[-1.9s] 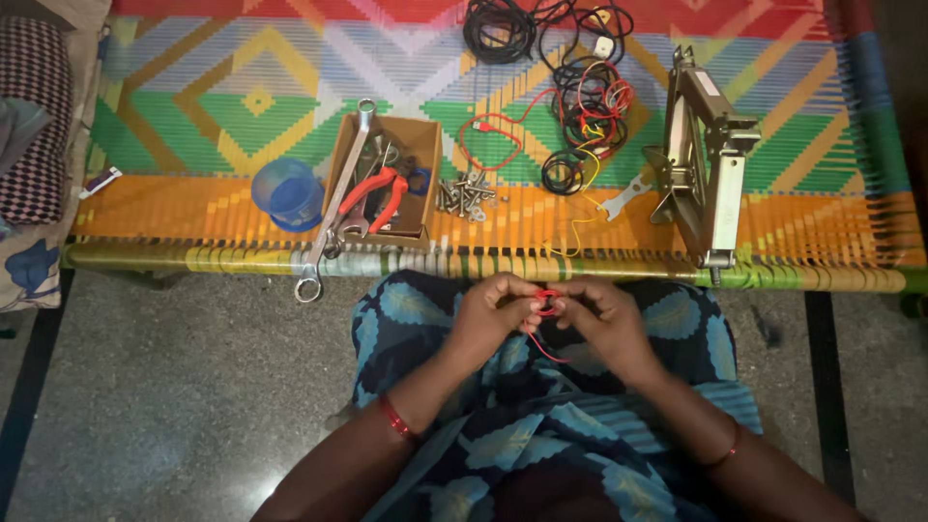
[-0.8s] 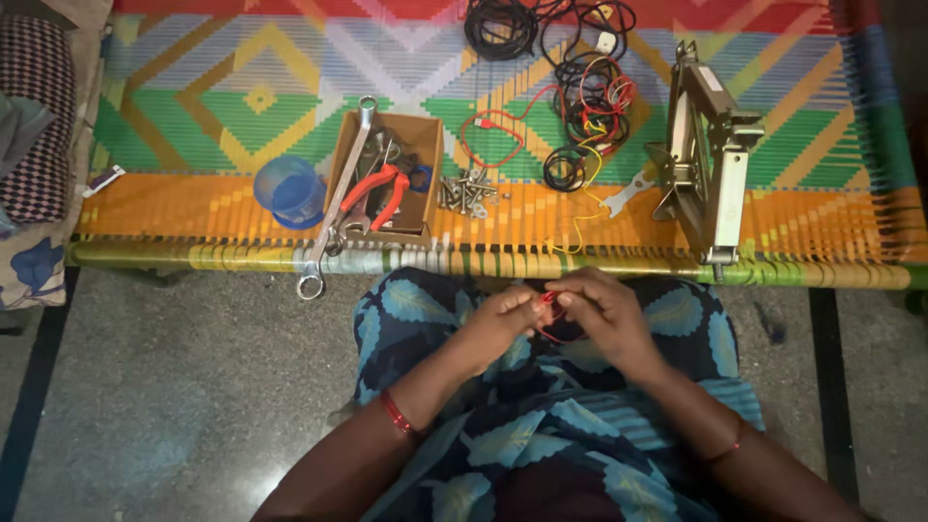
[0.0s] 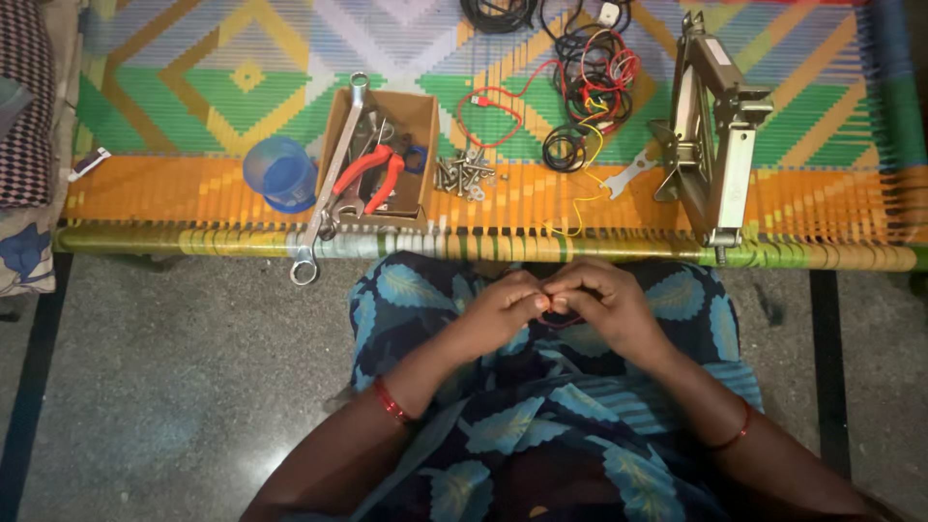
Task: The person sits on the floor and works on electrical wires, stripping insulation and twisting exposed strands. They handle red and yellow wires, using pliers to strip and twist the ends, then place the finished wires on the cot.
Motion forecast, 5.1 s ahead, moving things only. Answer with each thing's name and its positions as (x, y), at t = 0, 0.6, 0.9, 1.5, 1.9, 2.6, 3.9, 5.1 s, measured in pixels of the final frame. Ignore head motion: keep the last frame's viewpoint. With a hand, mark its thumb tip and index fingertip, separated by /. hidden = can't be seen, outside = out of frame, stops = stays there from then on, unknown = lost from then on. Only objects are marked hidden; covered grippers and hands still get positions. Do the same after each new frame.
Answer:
small coil of red wire: (550, 302) (470, 227) (515, 250) (540, 295) (477, 246) (445, 226) (549, 289) (541, 279)
left hand: (549, 302)/(553, 310) (455, 228)/(469, 241) (501, 253)/(514, 263) (533, 286)/(538, 294) (468, 243)/(479, 243) (428, 217)/(443, 217) (542, 299)/(547, 314) (532, 288)/(544, 297)
right hand: (561, 296)/(551, 291) (554, 295)/(540, 307) (640, 234)/(632, 254) (579, 270)/(564, 267) (636, 274)/(639, 287) (596, 263)/(586, 274) (559, 286)/(553, 293) (553, 280)/(543, 284)

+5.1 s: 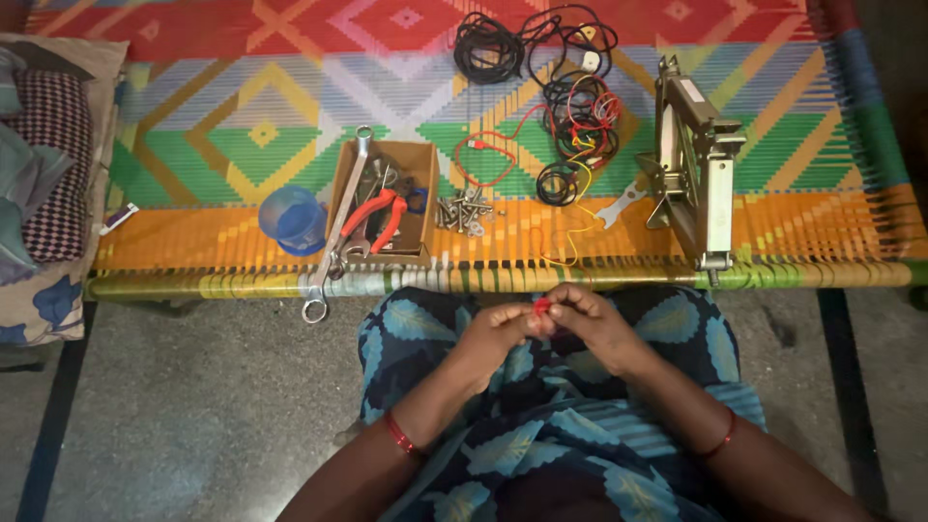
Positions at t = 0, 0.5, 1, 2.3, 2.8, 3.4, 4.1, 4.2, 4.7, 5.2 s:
small coil of red wire: (542, 307) (524, 301) (532, 309) (536, 312) (537, 318) (541, 311) (483, 271) (471, 262) (479, 268) (530, 304)
left hand: (534, 317)/(547, 325) (515, 306)/(524, 316) (526, 317)/(526, 317) (529, 315)/(540, 320) (529, 312)/(537, 314) (534, 314)/(541, 318) (477, 277)/(490, 284) (460, 266)/(475, 276) (463, 270)/(477, 281) (525, 312)/(525, 316)
right hand: (554, 307)/(545, 312) (575, 306)/(583, 321) (549, 331)/(546, 314) (550, 326)/(545, 315) (552, 322)/(550, 315) (555, 310)/(556, 308) (540, 330)/(533, 352) (550, 318)/(547, 340) (575, 336)/(570, 361) (579, 295)/(566, 304)

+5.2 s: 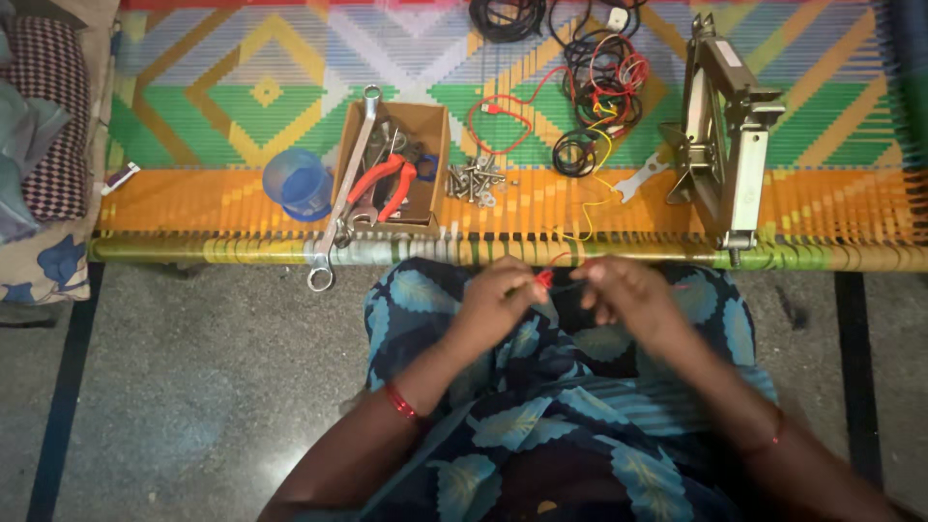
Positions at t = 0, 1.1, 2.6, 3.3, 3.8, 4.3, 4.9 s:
left hand: (539, 288)/(538, 293) (533, 293)/(527, 288) (516, 269)/(527, 281) (532, 293)/(528, 295) (535, 285)/(542, 295) (543, 304)/(538, 302) (533, 276)/(545, 284)
right hand: (596, 272)/(581, 282) (539, 331)/(540, 316) (587, 284)/(586, 296) (551, 314)/(542, 300) (558, 311)/(543, 294) (566, 313)/(552, 302) (558, 312)/(548, 297)

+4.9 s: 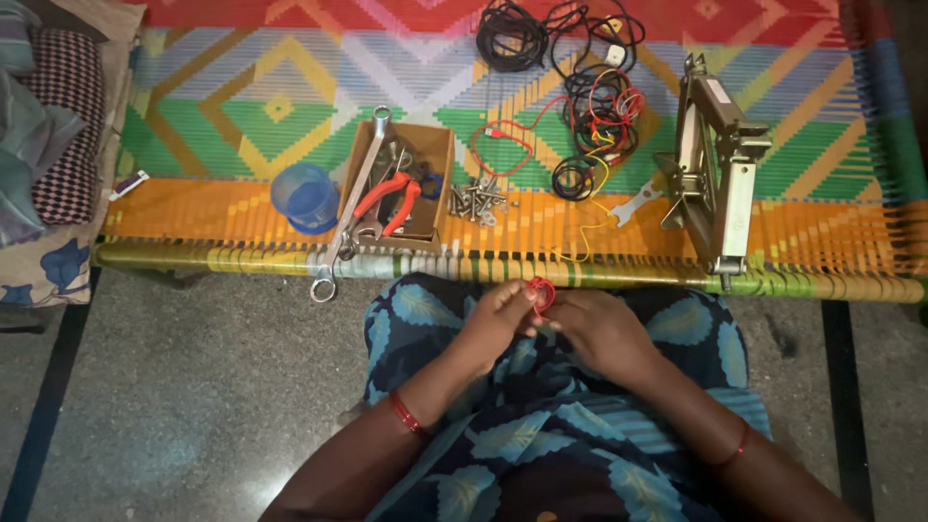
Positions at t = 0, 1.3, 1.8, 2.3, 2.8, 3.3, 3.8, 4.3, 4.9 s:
small coil of red wire: (541, 294) (560, 299) (554, 304) (550, 319) (539, 291) (518, 272) (558, 313) (563, 325) (562, 329)
left hand: (534, 292)/(545, 301) (544, 304)/(547, 288) (538, 300)/(538, 268) (540, 319)/(544, 323) (522, 287)/(532, 300) (503, 269)/(511, 282) (544, 308)/(546, 315) (555, 320)/(552, 314) (552, 320)/(551, 315)
right hand: (559, 327)/(549, 312) (577, 298)/(571, 299) (567, 307)/(565, 304) (564, 313)/(563, 314) (566, 312)/(560, 298) (550, 344)/(546, 338) (586, 295)/(579, 284) (577, 309)/(572, 300) (577, 318)/(569, 320)

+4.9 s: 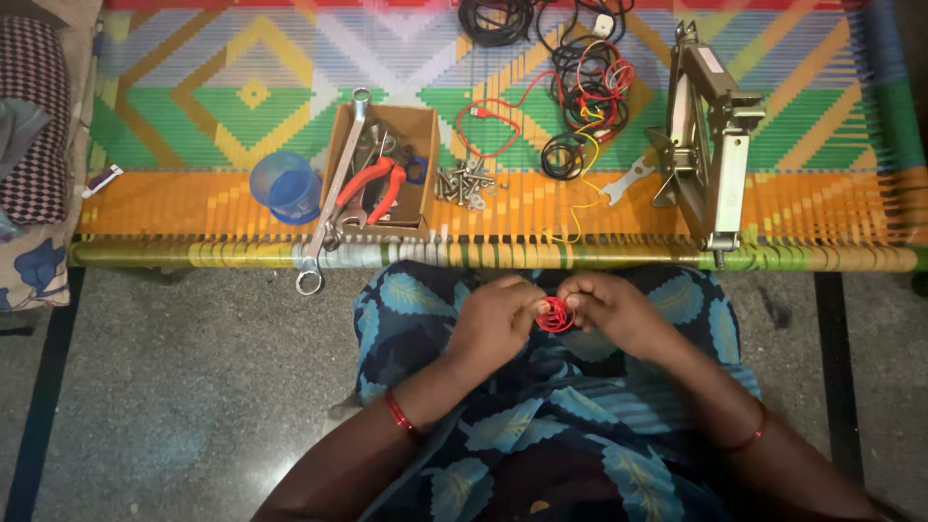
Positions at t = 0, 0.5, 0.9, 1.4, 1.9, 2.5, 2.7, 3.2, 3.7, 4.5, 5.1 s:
small coil of red wire: (554, 313) (545, 297) (543, 297) (539, 296) (536, 294) (557, 324) (555, 318) (553, 302) (556, 305) (543, 303) (535, 294)
left hand: (543, 305)/(542, 300) (533, 293)/(533, 292) (532, 291)/(529, 297) (529, 287)/(527, 290) (524, 284)/(523, 290) (551, 317)/(544, 317) (549, 310)/(545, 309) (540, 306)/(533, 310) (547, 306)/(547, 301) (536, 304)/(536, 305) (527, 290)/(536, 290)
right hand: (569, 301)/(562, 303) (548, 321)/(552, 257) (562, 297)/(562, 288) (574, 286)/(578, 280) (572, 337)/(567, 334) (561, 299)/(563, 294) (565, 294)/(557, 294) (556, 312)/(552, 264) (558, 315)/(574, 236) (550, 308)/(575, 227) (550, 304)/(543, 298)

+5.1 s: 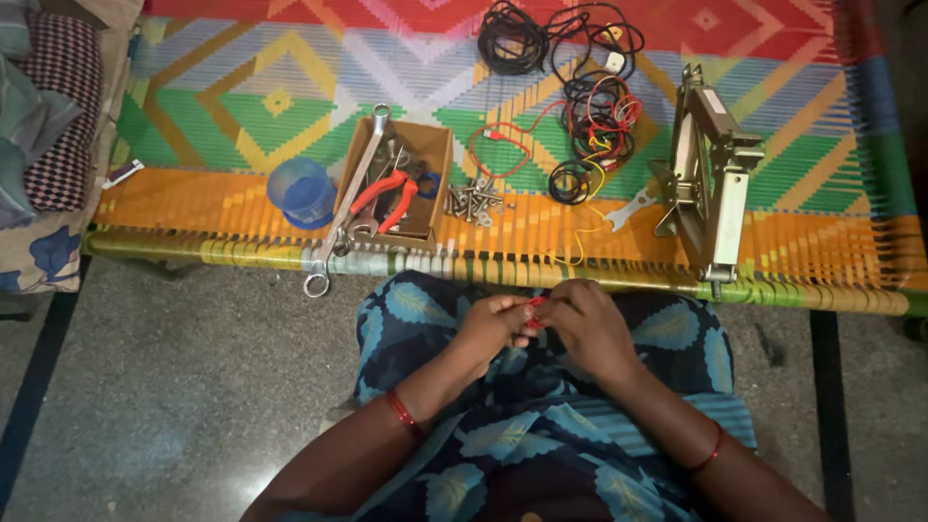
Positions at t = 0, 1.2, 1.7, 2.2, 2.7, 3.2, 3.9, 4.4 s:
small coil of red wire: (535, 313) (552, 333) (551, 328) (540, 308) stops
left hand: (527, 310)/(536, 310) (544, 331)/(539, 324) (542, 326)/(551, 306) (529, 308)/(530, 306) (532, 316)/(538, 319) (530, 309)/(542, 317) (531, 310)/(539, 321) (522, 303)/(515, 296)
right hand: (550, 323)/(543, 316) (553, 307)/(548, 315) (552, 306)/(541, 312) (545, 317)/(545, 307) (550, 310)/(547, 300) (551, 310)/(546, 296) (551, 312)/(548, 302) (551, 312)/(551, 302)

